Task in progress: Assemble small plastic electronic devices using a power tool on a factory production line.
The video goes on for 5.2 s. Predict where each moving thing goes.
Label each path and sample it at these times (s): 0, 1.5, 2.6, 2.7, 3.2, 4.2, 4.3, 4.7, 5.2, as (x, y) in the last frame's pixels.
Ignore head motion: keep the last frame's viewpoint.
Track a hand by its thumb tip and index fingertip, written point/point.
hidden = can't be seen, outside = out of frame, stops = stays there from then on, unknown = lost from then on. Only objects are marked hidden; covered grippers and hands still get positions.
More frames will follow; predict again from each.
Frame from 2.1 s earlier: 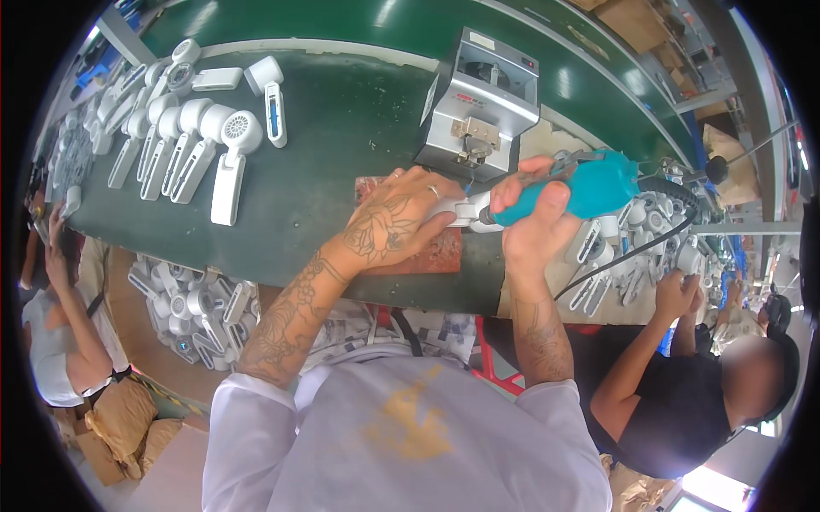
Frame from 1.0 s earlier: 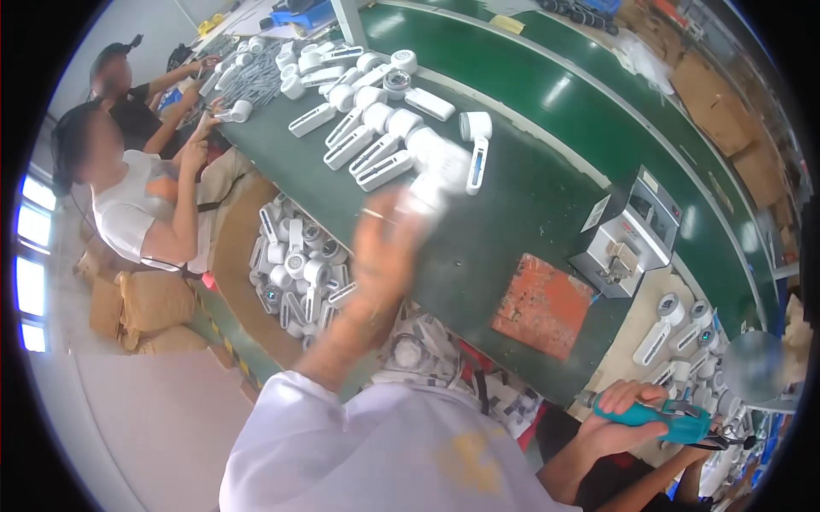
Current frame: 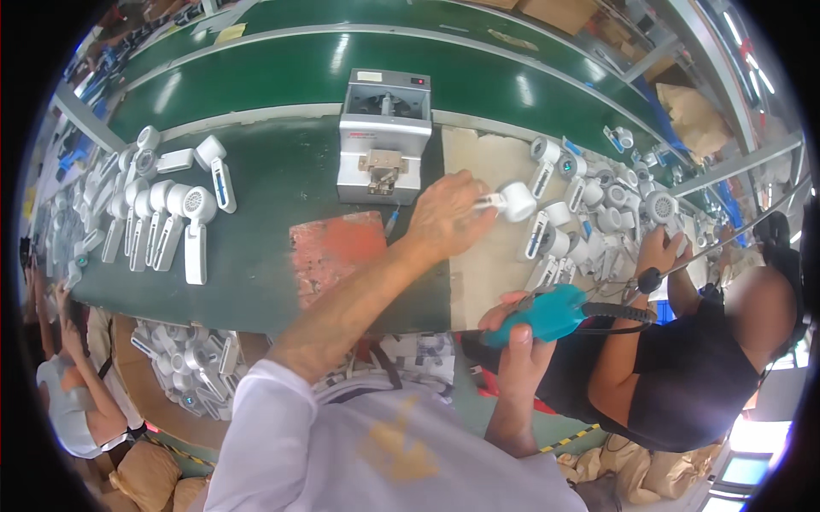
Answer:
teal electric screwdriver: (538, 317) (425, 163) (424, 132) (451, 154) (441, 190) (517, 308) (507, 302) (532, 333) (517, 308)
white handheld fan: (495, 202) (368, 241) (369, 239) (373, 240) (374, 239) (104, 247) hidden hidden hidden
white handheld fan: hidden (472, 190) (472, 190) (472, 190) (472, 190) (472, 190) (472, 190) (500, 181) (442, 226)
left hand: (490, 213)/(484, 198) (382, 252)/(375, 222) (368, 246)/(372, 221) (372, 244)/(377, 218) (372, 247)/(375, 224) (120, 270)/(113, 253) (101, 237)/(101, 231) (518, 198)/(494, 183) (429, 244)/(432, 227)
right hand: (520, 327)/(508, 297) (396, 160)/(390, 165) (393, 121)/(385, 136) (422, 143)/(404, 150) (409, 186)/(404, 194) (519, 313)/(477, 288) (498, 323)/(461, 292) (508, 352)/(489, 314) (497, 322)/(481, 290)

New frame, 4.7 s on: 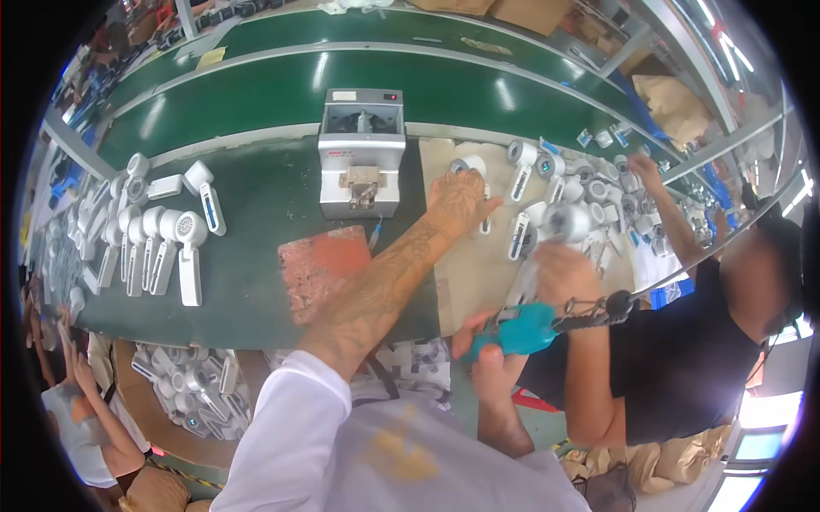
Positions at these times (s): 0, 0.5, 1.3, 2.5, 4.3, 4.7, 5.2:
teal electric screwdriver: (515, 333) (498, 311) (393, 134) (410, 137) (488, 292) (491, 319) (534, 351)
white handheld fan: (478, 189) (420, 238) (353, 251) (354, 250) (142, 254) hidden hidden
left hand: (498, 204)/(473, 192) (411, 256)/(413, 239) (361, 265)/(360, 234) (358, 263)/(358, 235) (153, 266)/(151, 255) (213, 184)/(211, 169) (480, 258)/(462, 246)
right hand: (490, 353)/(472, 319) (478, 325)/(463, 296) (370, 131)/(366, 142) (377, 130)/(371, 140) (512, 302)/(458, 277) (474, 340)/(448, 304) (507, 370)/(494, 334)

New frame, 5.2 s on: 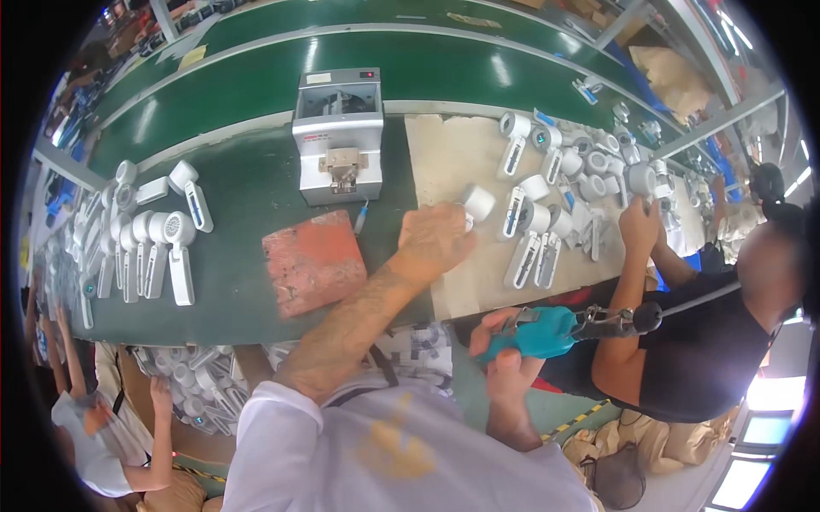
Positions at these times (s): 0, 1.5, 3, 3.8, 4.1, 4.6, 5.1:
teal electric screwdriver: (532, 335) (395, 193) (401, 168) (396, 144) (386, 157) (388, 148) (486, 197)
white handheld fan: (464, 216) (356, 258) (356, 246) (351, 241) (352, 244) (354, 242) (357, 238)
left hand: (474, 237)/(455, 225) (359, 263)/(344, 247) (355, 254)/(348, 235) (355, 252)/(346, 220) (354, 258)/(345, 227) (353, 252)/(338, 225) (354, 255)/(350, 224)
right hand: (502, 358)/(490, 318) (362, 209)/(355, 182) (379, 176)/(358, 157) (364, 139)/(356, 149) (354, 161)/(351, 164) (356, 149)/(351, 165) (486, 194)/(434, 182)

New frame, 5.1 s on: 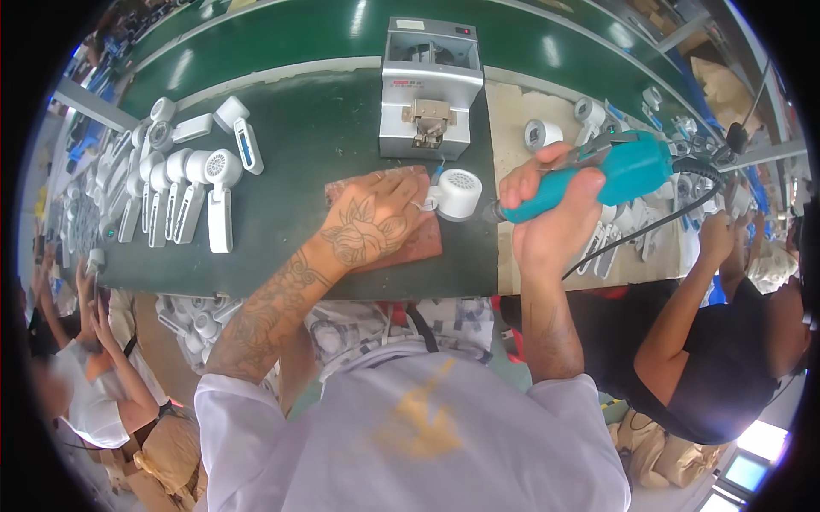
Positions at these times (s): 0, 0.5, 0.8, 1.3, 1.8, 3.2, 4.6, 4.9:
teal electric screwdriver: (596, 179) (526, 161) (514, 156) (522, 180) (509, 192) (515, 112) (567, 258) (569, 269)
white handheld fan: (433, 198) (431, 200) (429, 197) (427, 197) (427, 198) (433, 204) (208, 220) hidden
left hand: (424, 216)/(426, 183) (425, 212)/(418, 183) (427, 212)/(416, 186) (426, 210)/(421, 182) (425, 211)/(417, 186) (425, 210)/(425, 182) (212, 247)/(198, 234) (124, 238)/(113, 227)
right hand: (605, 177)/(538, 153) (498, 162)/(463, 138) (489, 163)/(460, 136) (515, 201)/(467, 151) (492, 212)/(458, 162) (493, 100)/(463, 107) (587, 268)/(531, 230) (560, 280)/(528, 250)

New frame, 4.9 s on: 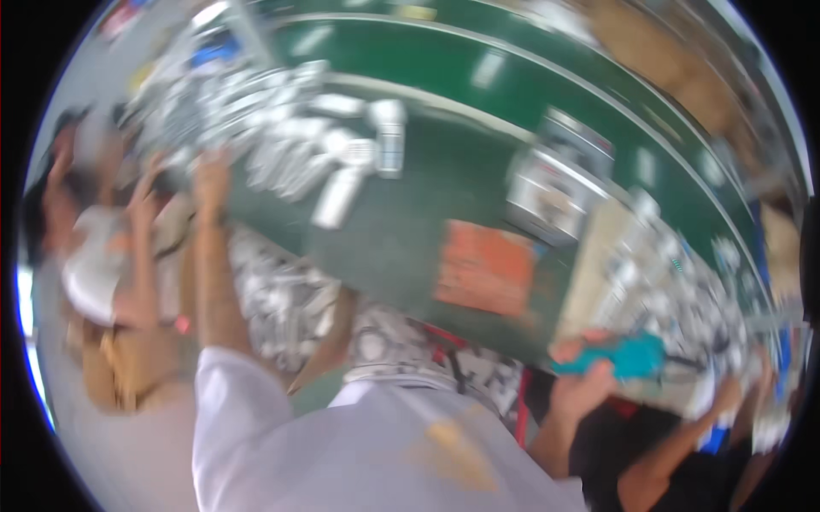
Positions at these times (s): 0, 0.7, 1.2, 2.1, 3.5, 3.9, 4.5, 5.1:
teal electric screwdriver: (612, 358) (614, 390) (640, 259) (608, 216) (613, 238) (599, 244) (635, 324) (616, 373)
white handheld fan: (619, 289) (615, 278) (529, 266) (526, 260) (529, 257) (528, 261) (494, 246) hidden
left hand: (229, 158)/(223, 142) (612, 296)/(603, 280) (518, 270)/(520, 250) (518, 276)/(528, 243) (517, 265)/(528, 246) (517, 266)/(524, 247) (475, 254)/(473, 235) (580, 236)/(566, 214)
right hand: (605, 363)/(586, 334) (597, 392)/(596, 360) (634, 258)/(605, 225) (596, 206)/(573, 201) (606, 230)/(577, 220) (588, 236)/(565, 231) (647, 339)/(611, 293) (605, 387)/(583, 345)

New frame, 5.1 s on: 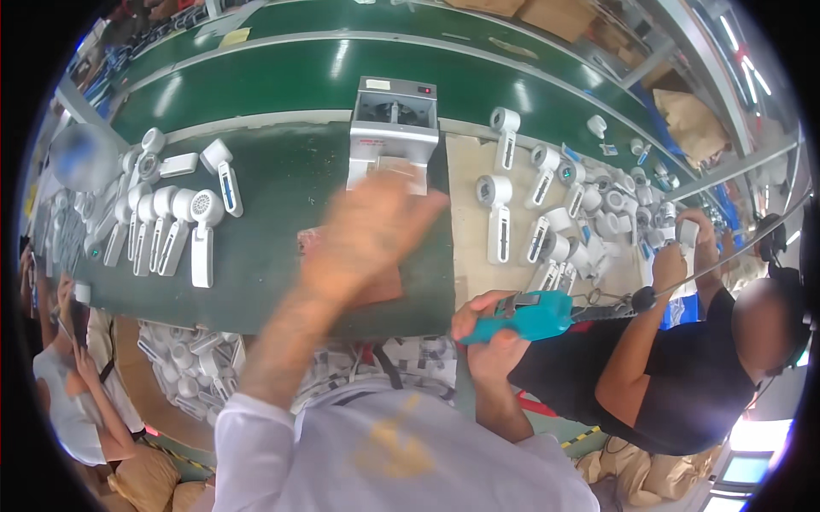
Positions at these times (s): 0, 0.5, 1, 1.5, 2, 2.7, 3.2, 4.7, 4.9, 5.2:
teal electric screwdriver: (523, 319) (528, 307) (461, 147) (422, 126) (433, 163) (429, 163) (424, 129) (521, 298) (512, 303) (514, 321)
white handheld fan: (497, 215) (479, 219) (393, 245) (391, 239) (391, 240) (388, 241) (394, 240) (212, 225) hidden hidden
left hand: (423, 195)/(403, 178) (476, 231)/(466, 213) (380, 243)/(377, 229) (380, 241)/(381, 229) (379, 241)/(378, 232) (380, 240)/(374, 234) (380, 239)/(378, 229) (217, 261)/(209, 243) (124, 223)/(125, 213) (383, 197)/(371, 175)
right hand: (511, 342)/(477, 302) (516, 320)/(495, 289) (443, 137)/(417, 136) (400, 124)/(393, 134) (408, 164)/(396, 166) (405, 162)/(398, 173) (397, 127)/(392, 134) (543, 305)/(487, 279) (512, 318)/(479, 289) (491, 336)/(480, 305)

